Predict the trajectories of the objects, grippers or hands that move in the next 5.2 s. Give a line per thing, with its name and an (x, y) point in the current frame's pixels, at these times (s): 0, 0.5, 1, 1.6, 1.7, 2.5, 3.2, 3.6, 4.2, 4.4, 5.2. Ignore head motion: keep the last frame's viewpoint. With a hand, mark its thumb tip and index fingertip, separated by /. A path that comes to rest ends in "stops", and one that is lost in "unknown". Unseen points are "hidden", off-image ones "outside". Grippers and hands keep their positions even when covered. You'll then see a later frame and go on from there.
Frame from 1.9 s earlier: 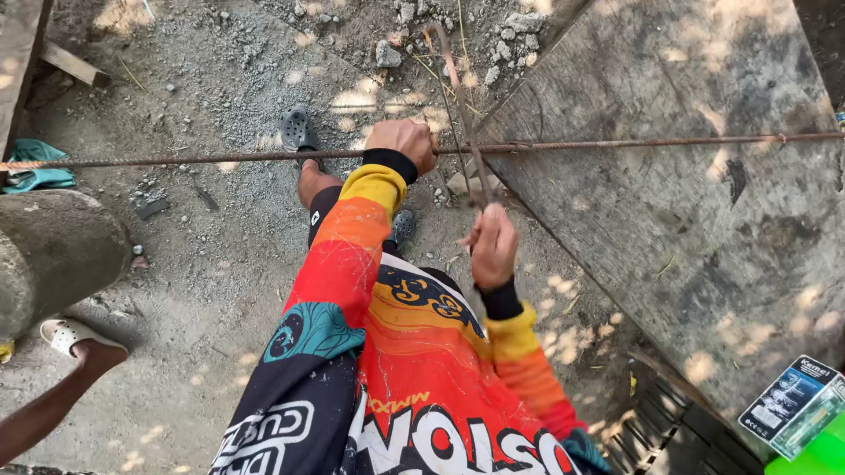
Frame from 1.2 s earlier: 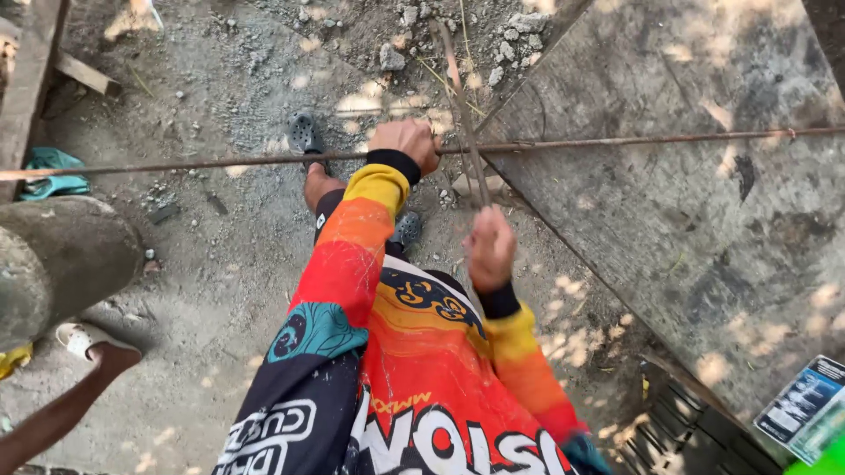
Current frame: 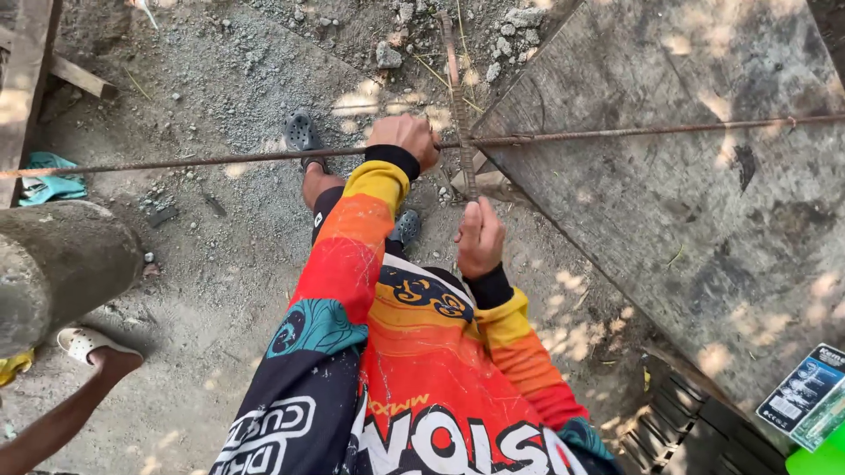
rusty metal hacksaw: (459, 112) (473, 178) (482, 214) (477, 206) (482, 220) (472, 161) (462, 140) (459, 136) (449, 89) (478, 195) (488, 210)
right hand: (474, 207)/(469, 205) (509, 280)/(490, 297) (517, 310)/(500, 338) (506, 297)/(492, 308) (511, 319)/(492, 302) (512, 262)/(494, 274) (485, 240)/(473, 268) (488, 224)/(476, 253) (471, 177)/(461, 211) (516, 292)/(504, 314) (524, 306)/(511, 335)

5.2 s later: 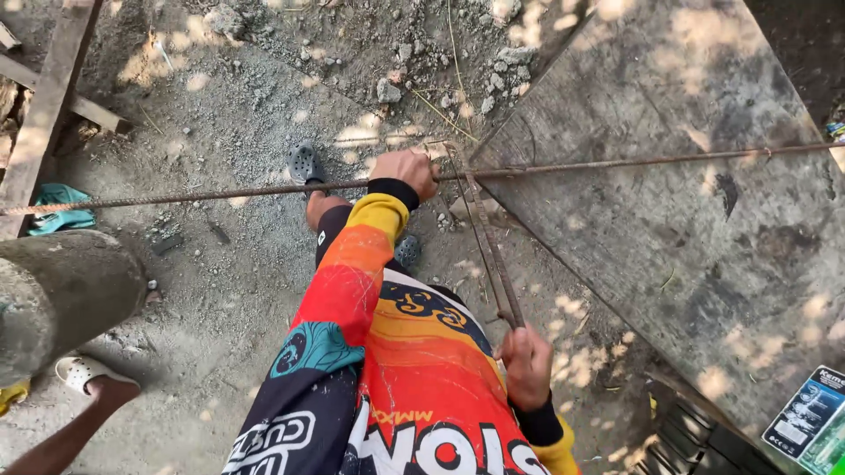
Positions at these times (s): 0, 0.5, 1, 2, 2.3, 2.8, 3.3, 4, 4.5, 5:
rusty metal hacksaw: (486, 237) (463, 177) (458, 169) (479, 218) (478, 215) (491, 269) (462, 171) (463, 146) (462, 149) (478, 222)
left hand: (435, 165)/(412, 181) (431, 179)/(418, 183) (440, 179)/(420, 180) (443, 186)/(420, 185) (440, 185)/(419, 183) (435, 172)/(415, 182) (435, 178)/(417, 176) (434, 172)/(418, 177) (429, 180)/(412, 184) (434, 175)/(414, 179)
right hand: (523, 330)/(511, 358) (486, 244)/(475, 266) (465, 253)/(453, 267) (509, 297)/(493, 325) (510, 296)/(494, 323) (522, 350)/(499, 362) (485, 242)/(472, 271) (485, 219)/(468, 250) (480, 213)/(466, 240) (513, 304)/(502, 330)

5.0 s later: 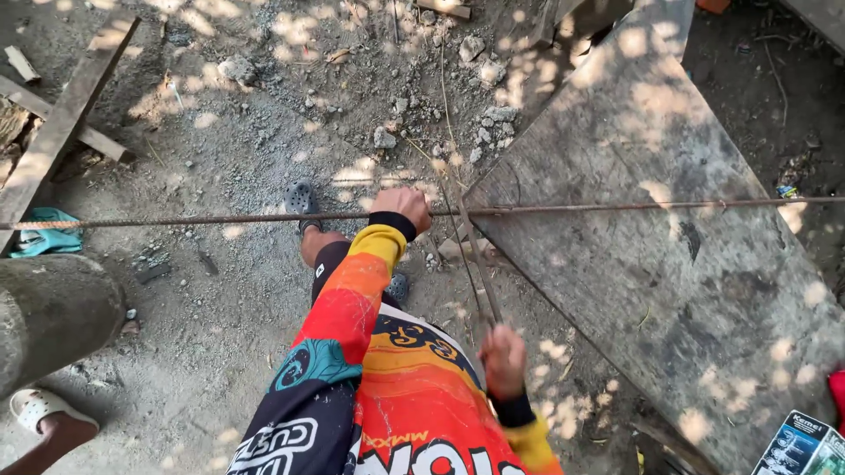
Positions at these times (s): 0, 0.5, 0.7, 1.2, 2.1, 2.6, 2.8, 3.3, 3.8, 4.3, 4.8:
rusty metal hacksaw: (470, 251) (479, 272) (467, 235) (476, 273) (461, 210) (474, 271) (453, 186) (473, 264) (467, 240) (451, 167) (457, 191)
right hand: (502, 327)/(491, 353) (511, 356)/(503, 380) (496, 314)/(487, 339) (509, 355)/(496, 386) (488, 282)/(476, 311) (508, 356)/(498, 385) (475, 256)/(460, 283) (502, 343)/(490, 373) (498, 331)/(491, 350) (471, 238)/(458, 266) (486, 273)/(478, 290)

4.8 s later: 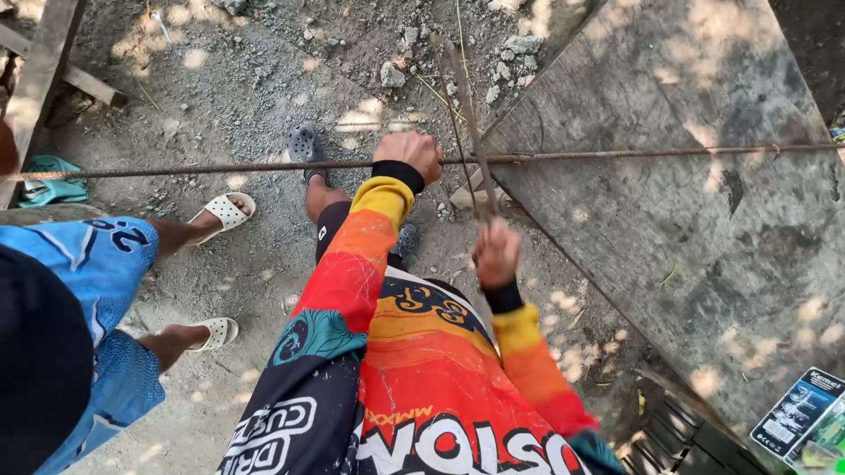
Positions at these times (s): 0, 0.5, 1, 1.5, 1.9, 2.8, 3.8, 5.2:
rusty metal hacksaw: (471, 135) (466, 123) (484, 187) (480, 213) (466, 127) (469, 118) (482, 213) (488, 228)
right hand: (501, 227)/(491, 245) (493, 206)/(483, 236) (517, 272)/(504, 303) (505, 308)/(492, 331) (490, 213)/(479, 241) (491, 200)/(476, 228) (514, 308)/(502, 335) (520, 329)/(509, 355)

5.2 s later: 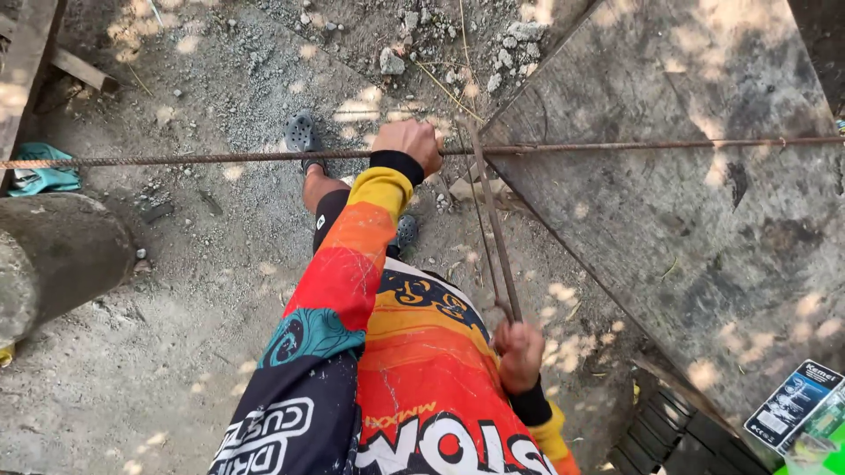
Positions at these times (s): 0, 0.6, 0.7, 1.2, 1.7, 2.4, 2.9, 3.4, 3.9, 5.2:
rusty metal hacksaw: (490, 222) (480, 190) (492, 225) (471, 127) (469, 103) (465, 112) (485, 209) (482, 182) (463, 106) (466, 109)
right hand: (522, 325)/(509, 350) (508, 291)/(494, 316) (518, 323)/(504, 352) (492, 224)/(479, 256) (498, 196)/(484, 229) (494, 202)/(483, 237) (512, 310)/(504, 337) (507, 282)/(506, 309) (484, 198)/(475, 235) (486, 196)/(477, 227)

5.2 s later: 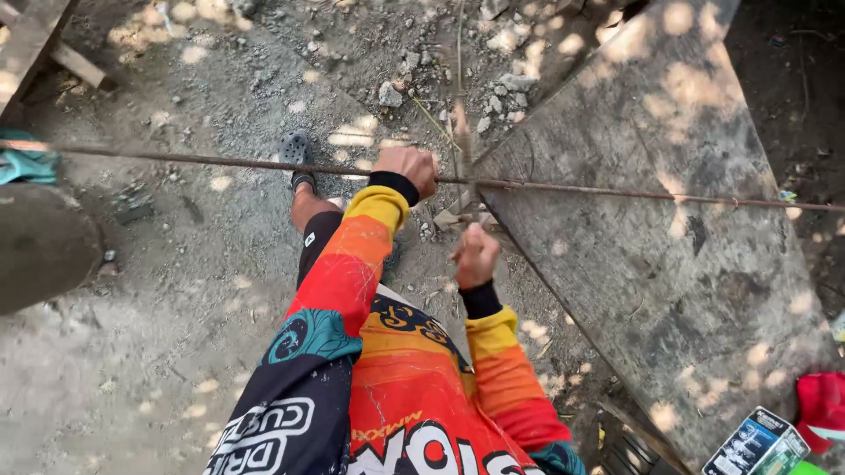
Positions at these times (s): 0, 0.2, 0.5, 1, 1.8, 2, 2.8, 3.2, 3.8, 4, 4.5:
rusty metal hacksaw: (463, 142) (470, 197) (469, 204) (480, 249) (478, 229) (467, 141) (463, 145) (477, 246) (479, 247) (476, 221) (480, 229)
right hand: (475, 224)/(465, 252) (484, 286)/(480, 312) (490, 295)/(475, 322) (500, 348)/(489, 379) (498, 324)/(491, 355) (482, 227)/(468, 259) (473, 227)/(461, 257) (497, 342)/(486, 368) (496, 338)/(485, 364) (495, 310)/(482, 340) (499, 324)/(489, 351)

